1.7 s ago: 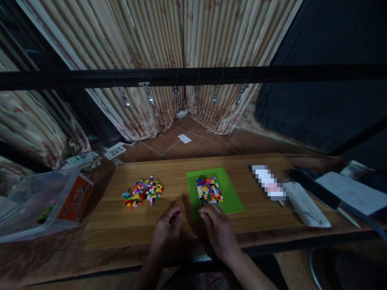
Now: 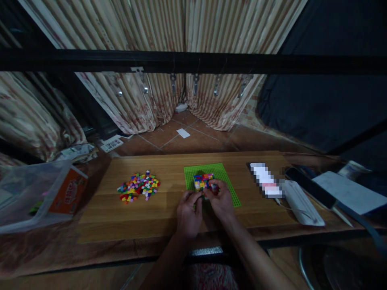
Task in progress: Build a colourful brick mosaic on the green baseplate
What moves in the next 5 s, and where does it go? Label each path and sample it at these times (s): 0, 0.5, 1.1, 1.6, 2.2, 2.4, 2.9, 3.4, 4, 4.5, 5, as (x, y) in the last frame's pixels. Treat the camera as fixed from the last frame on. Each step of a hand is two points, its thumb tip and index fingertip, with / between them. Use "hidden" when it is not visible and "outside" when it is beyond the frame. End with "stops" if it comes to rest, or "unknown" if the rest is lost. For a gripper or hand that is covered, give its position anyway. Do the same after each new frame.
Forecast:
left hand: (198, 199)/(204, 193) (189, 204)/(193, 198) (150, 200)/(152, 196) (151, 196)/(153, 196) (201, 196)/(205, 196) (201, 195)/(205, 196) (200, 194)/(203, 193) (200, 193)/(201, 192) (201, 193)/(199, 192) (146, 205)/(143, 202) (147, 202)/(148, 203)
right hand: (205, 188)/(208, 183) (219, 195)/(218, 188) (220, 200)/(218, 194) (220, 199)/(218, 193) (220, 198)/(217, 192) (220, 198)/(216, 192) (220, 199)/(216, 193) stops

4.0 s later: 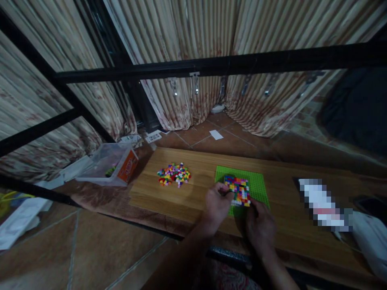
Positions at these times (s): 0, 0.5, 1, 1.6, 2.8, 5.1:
left hand: (232, 194)/(230, 192) (179, 190)/(176, 186) (180, 188)/(180, 189) (226, 193)/(230, 194) (228, 190)/(231, 187) (232, 206)/(235, 205)

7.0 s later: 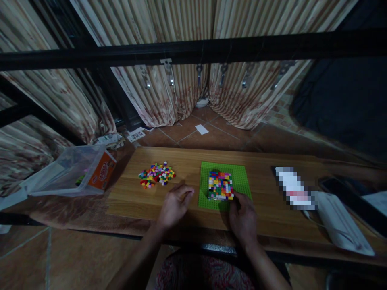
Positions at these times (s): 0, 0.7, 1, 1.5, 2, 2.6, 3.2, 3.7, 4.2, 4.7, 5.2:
left hand: (191, 192)/(195, 192) (215, 191)/(218, 191) (212, 191)/(217, 188) (214, 186)/(215, 185) (215, 187)/(216, 186) (210, 182)/(215, 184) (213, 186)/(211, 180) (208, 187)/(213, 185) (213, 188)/(216, 187) stops

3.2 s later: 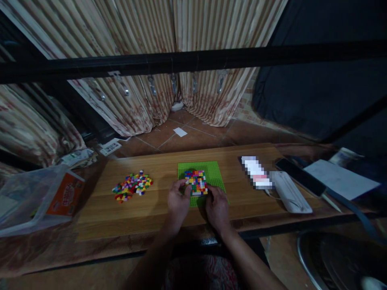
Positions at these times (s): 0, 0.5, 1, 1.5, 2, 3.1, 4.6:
left hand: (188, 186)/(187, 182) (184, 188)/(188, 186) (189, 188)/(191, 187) (189, 188)/(192, 187) (189, 189)/(192, 188) (176, 198)/(176, 191) (142, 182)/(147, 179)

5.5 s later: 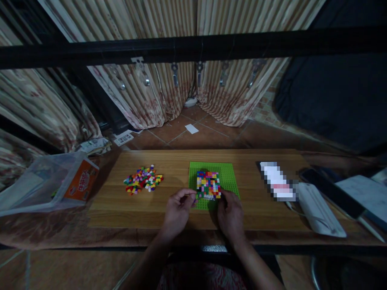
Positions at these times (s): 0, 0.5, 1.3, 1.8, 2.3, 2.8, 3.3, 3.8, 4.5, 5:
small lime green brick: hidden hidden (215, 208) (209, 195) hidden hidden hidden hidden hidden hidden
left hand: (196, 195)/(197, 195) (202, 202)/(202, 195) (205, 210)/(205, 210) (210, 208)/(211, 194) (212, 209)/(210, 193) (213, 211)/(207, 193) (210, 208)/(204, 197) (202, 195)/(198, 193) (201, 194)/(204, 193) (208, 193)/(210, 192)
right hand: (224, 201)/(218, 191) (225, 201)/(220, 192) (219, 210)/(214, 206) (217, 196)/(213, 192) (216, 190)/(218, 185) (216, 189)/(218, 183) (217, 189)/(218, 182) (216, 189)/(218, 181) (229, 192)/(228, 185) (236, 195)/(232, 190)

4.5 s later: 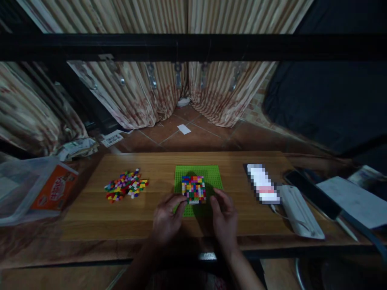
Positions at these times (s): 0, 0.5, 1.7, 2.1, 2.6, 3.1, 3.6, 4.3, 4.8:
small orange-yellow brick: hidden hidden hidden hidden hidden hidden (172, 231) (188, 217) (190, 202)
left hand: (185, 201)/(189, 200) (193, 199)/(195, 198) (158, 204)/(158, 197) (136, 201)/(133, 197) (134, 198)/(136, 196) (137, 205)/(140, 202) (170, 233)/(172, 232) (176, 226)/(177, 223) (179, 218)/(184, 208)
right hand: (214, 198)/(214, 190) (221, 201)/(218, 195) (194, 196)/(206, 184) (195, 197)/(205, 185) (205, 202)/(211, 192) (191, 220)/(191, 208) (175, 234)/(167, 234) (192, 221)/(186, 214) (194, 205)/(191, 201)

